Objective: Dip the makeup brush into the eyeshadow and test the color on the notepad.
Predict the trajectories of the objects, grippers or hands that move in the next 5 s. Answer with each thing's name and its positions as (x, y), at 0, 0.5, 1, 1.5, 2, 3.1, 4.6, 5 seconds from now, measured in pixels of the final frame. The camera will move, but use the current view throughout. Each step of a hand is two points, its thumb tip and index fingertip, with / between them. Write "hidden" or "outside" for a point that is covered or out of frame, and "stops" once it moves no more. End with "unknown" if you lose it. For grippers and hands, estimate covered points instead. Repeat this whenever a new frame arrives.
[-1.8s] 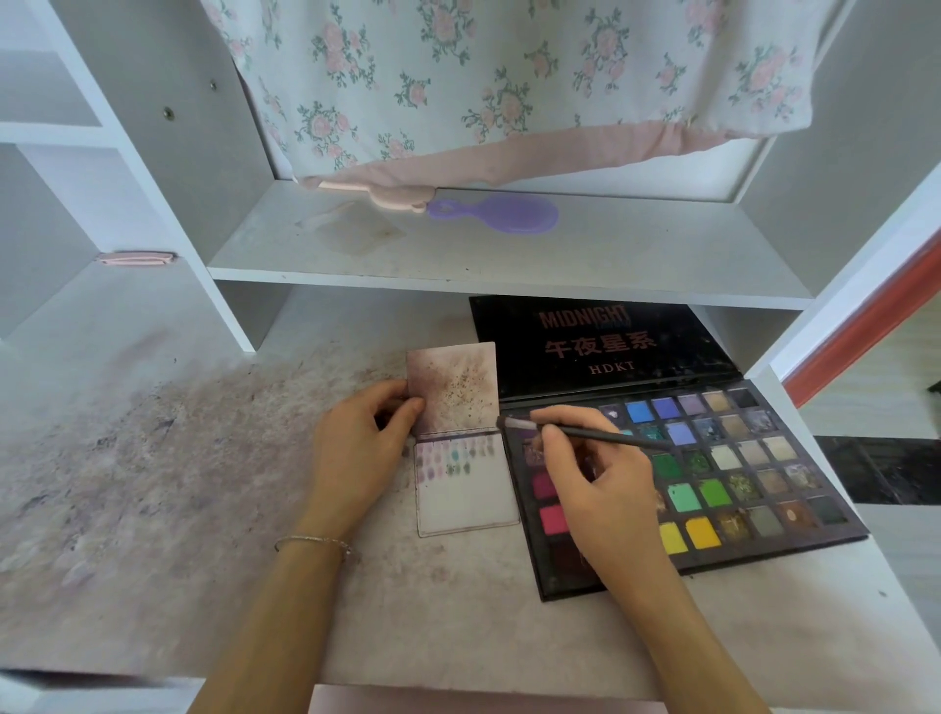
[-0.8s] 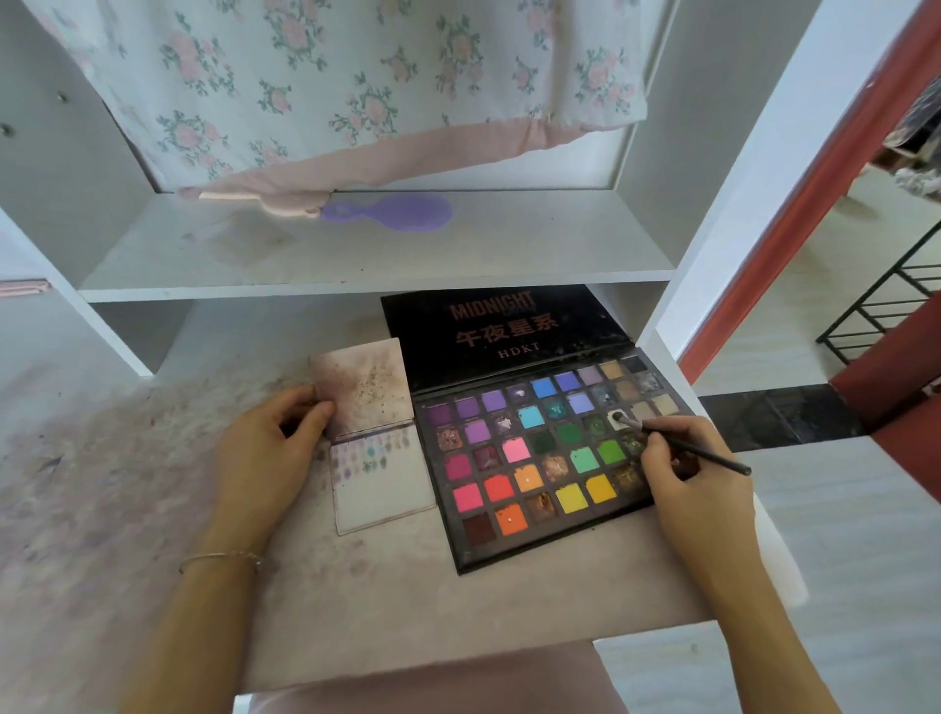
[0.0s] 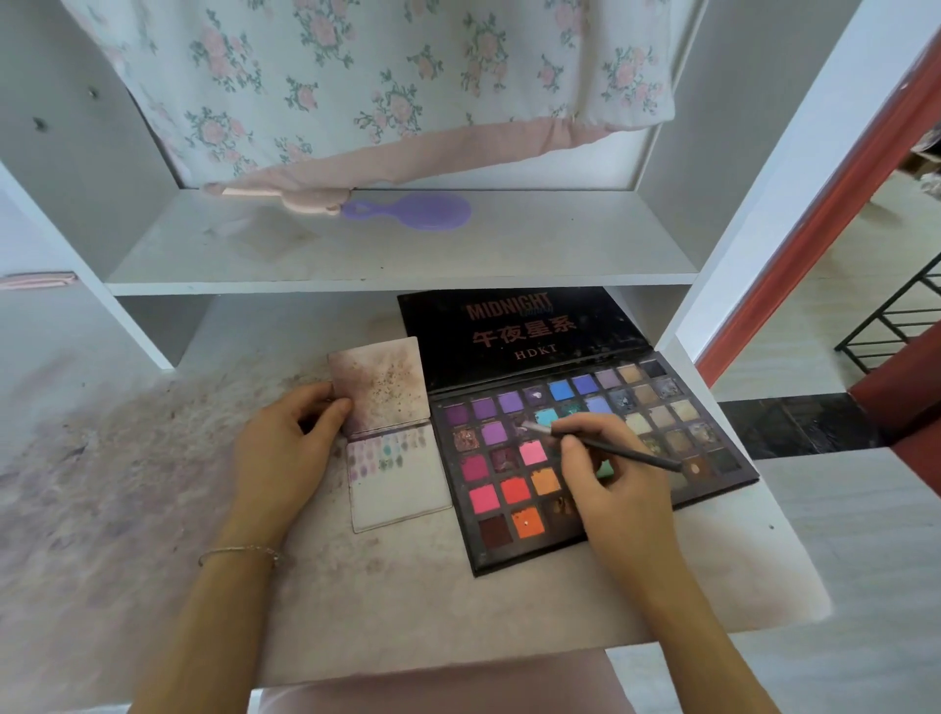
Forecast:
black-handled makeup brush: (603, 446) (466, 460) (461, 463) (492, 453) (670, 434) (740, 413) (460, 461) (463, 460)
right hand: (560, 439)/(548, 433) (433, 461)/(419, 451) (430, 464)/(417, 457) (451, 448)/(434, 441) (609, 414)/(605, 408) (694, 411)/(683, 424) (428, 459)/(415, 452) (429, 461)/(417, 453)

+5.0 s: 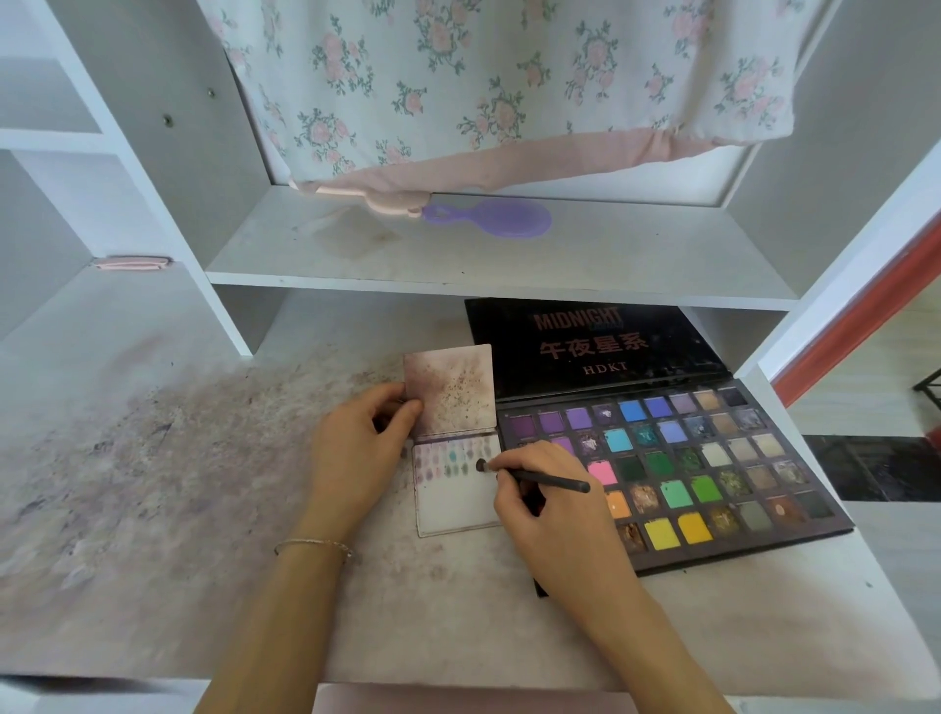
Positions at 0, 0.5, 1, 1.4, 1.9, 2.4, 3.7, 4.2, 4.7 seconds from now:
black-handled makeup brush: (534, 476) (626, 467) (852, 471) (864, 434) (841, 423) (834, 424) (543, 441) (540, 443) (672, 476)
right hand: (497, 473)/(486, 463) (571, 449)/(551, 436) (791, 443)/(787, 433) (821, 427)/(800, 429) (808, 423)/(792, 427) (785, 422)/(769, 428) (498, 444)/(494, 450) (499, 448)/(492, 449) (609, 452)/(586, 461)

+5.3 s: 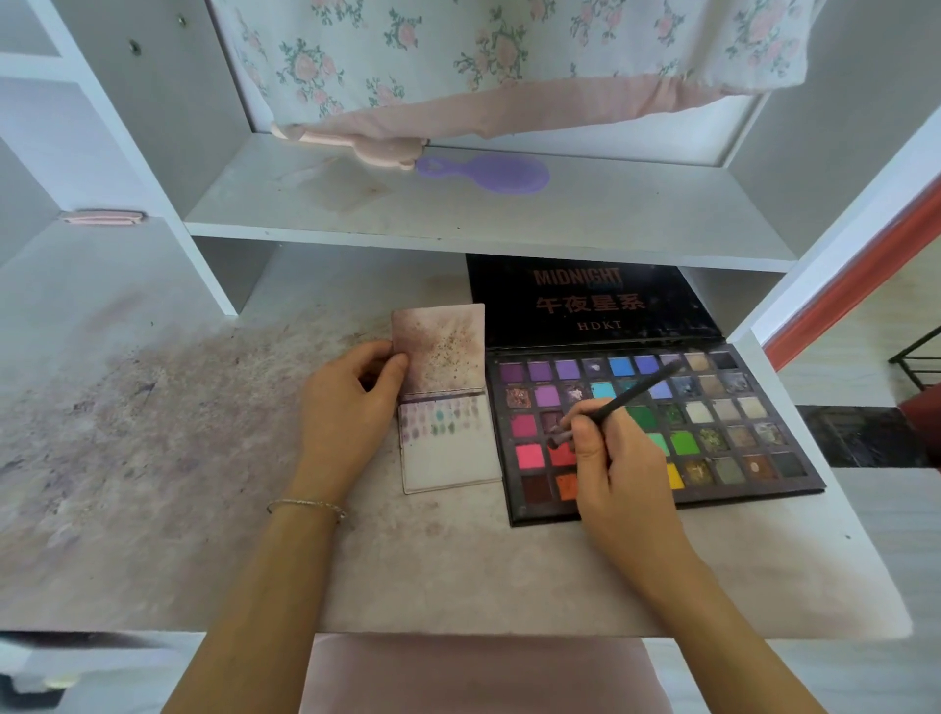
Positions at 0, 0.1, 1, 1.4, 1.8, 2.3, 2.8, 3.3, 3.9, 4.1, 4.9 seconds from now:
black-handled makeup brush: (616, 402) (590, 411) (586, 417) (541, 417) (479, 423) (472, 426) (469, 426) (471, 425) (656, 410) (667, 421) (650, 423)
right hand: (575, 416)/(556, 425) (555, 422)/(540, 427) (548, 435)/(536, 437) (487, 425)/(488, 430) (429, 426)/(432, 441) (424, 430)/(429, 445) (424, 431)/(426, 447) (424, 429)/(431, 444) (603, 407)/(577, 411) (611, 418)/(597, 436) (595, 423)/(583, 436)

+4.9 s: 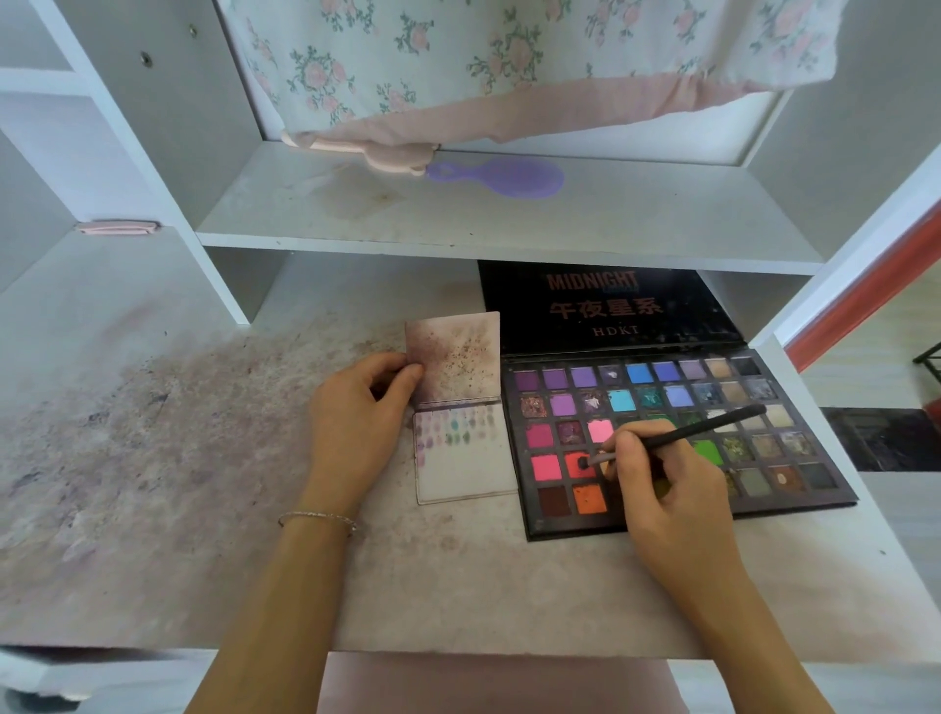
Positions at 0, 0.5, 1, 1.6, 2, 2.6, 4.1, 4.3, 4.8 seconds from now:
black-handled makeup brush: (673, 436) (526, 434) (500, 437) (494, 439) (496, 441) (532, 427) (701, 427) (689, 424) (517, 432)
right hand: (615, 435)/(603, 449) (474, 428)/(475, 439) (456, 433)/(463, 449) (456, 435)/(465, 454) (456, 436)/(462, 455) (484, 414)/(472, 413) (650, 425)/(639, 446) (638, 427)/(623, 441) (470, 430)/(476, 442)

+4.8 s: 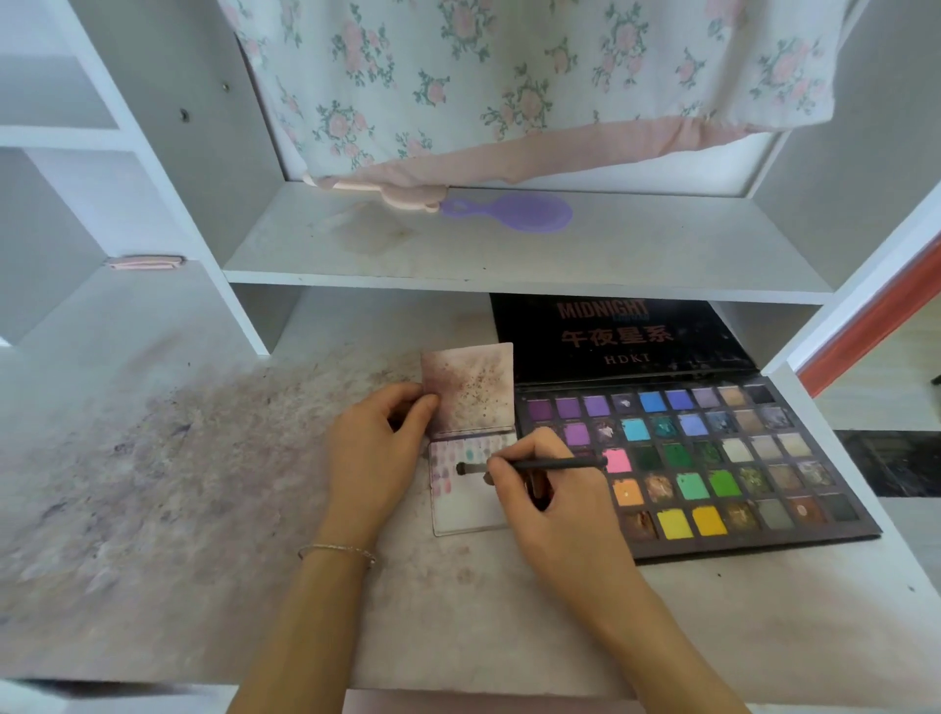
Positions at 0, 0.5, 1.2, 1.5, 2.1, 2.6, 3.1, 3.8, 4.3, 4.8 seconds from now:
black-handled makeup brush: (532, 464) (521, 468) (519, 466) (520, 465) (614, 460) (771, 487) (758, 492) (764, 491) (596, 459) (540, 448)
right hand: (485, 462)/(492, 474) (480, 466)/(491, 483) (478, 461)/(486, 481) (477, 461)/(485, 480) (563, 439)/(542, 423) (689, 459)/(682, 460) (686, 481)/(686, 489) (689, 479)/(688, 489) (546, 456)/(539, 461) (509, 450)/(506, 453)

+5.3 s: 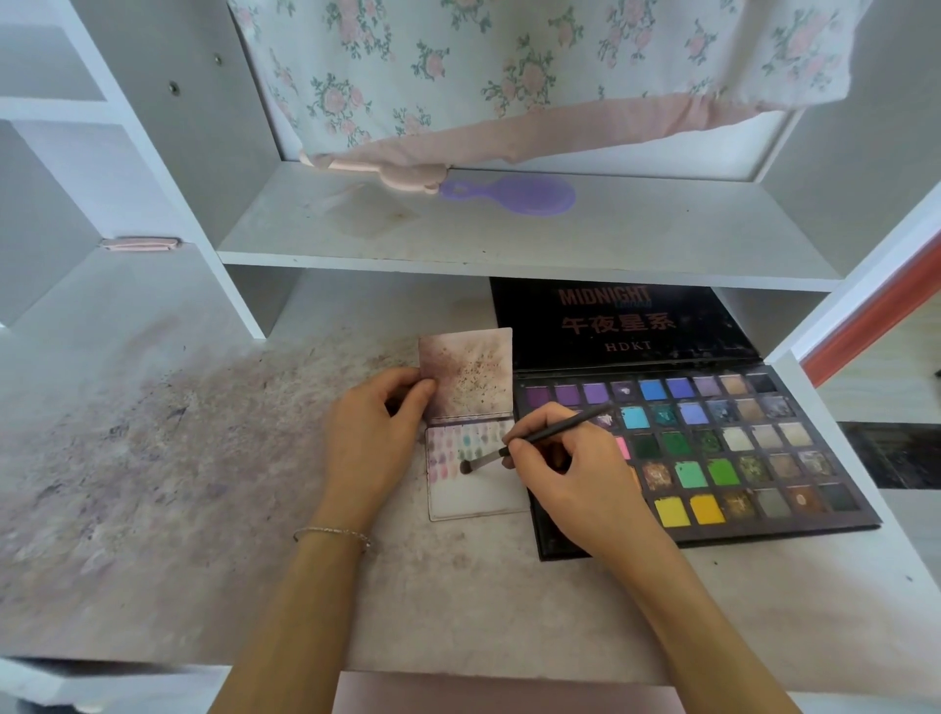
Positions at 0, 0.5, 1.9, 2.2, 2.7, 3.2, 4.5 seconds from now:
black-handled makeup brush: (537, 436) (535, 437) (807, 480) (812, 484) (811, 485) (691, 456) (547, 460)
right hand: (506, 437)/(503, 444) (507, 438)/(503, 445) (733, 458)/(724, 454) (735, 464)/(730, 469) (743, 464)/(728, 472) (620, 443)/(629, 453) (508, 451)/(512, 466)

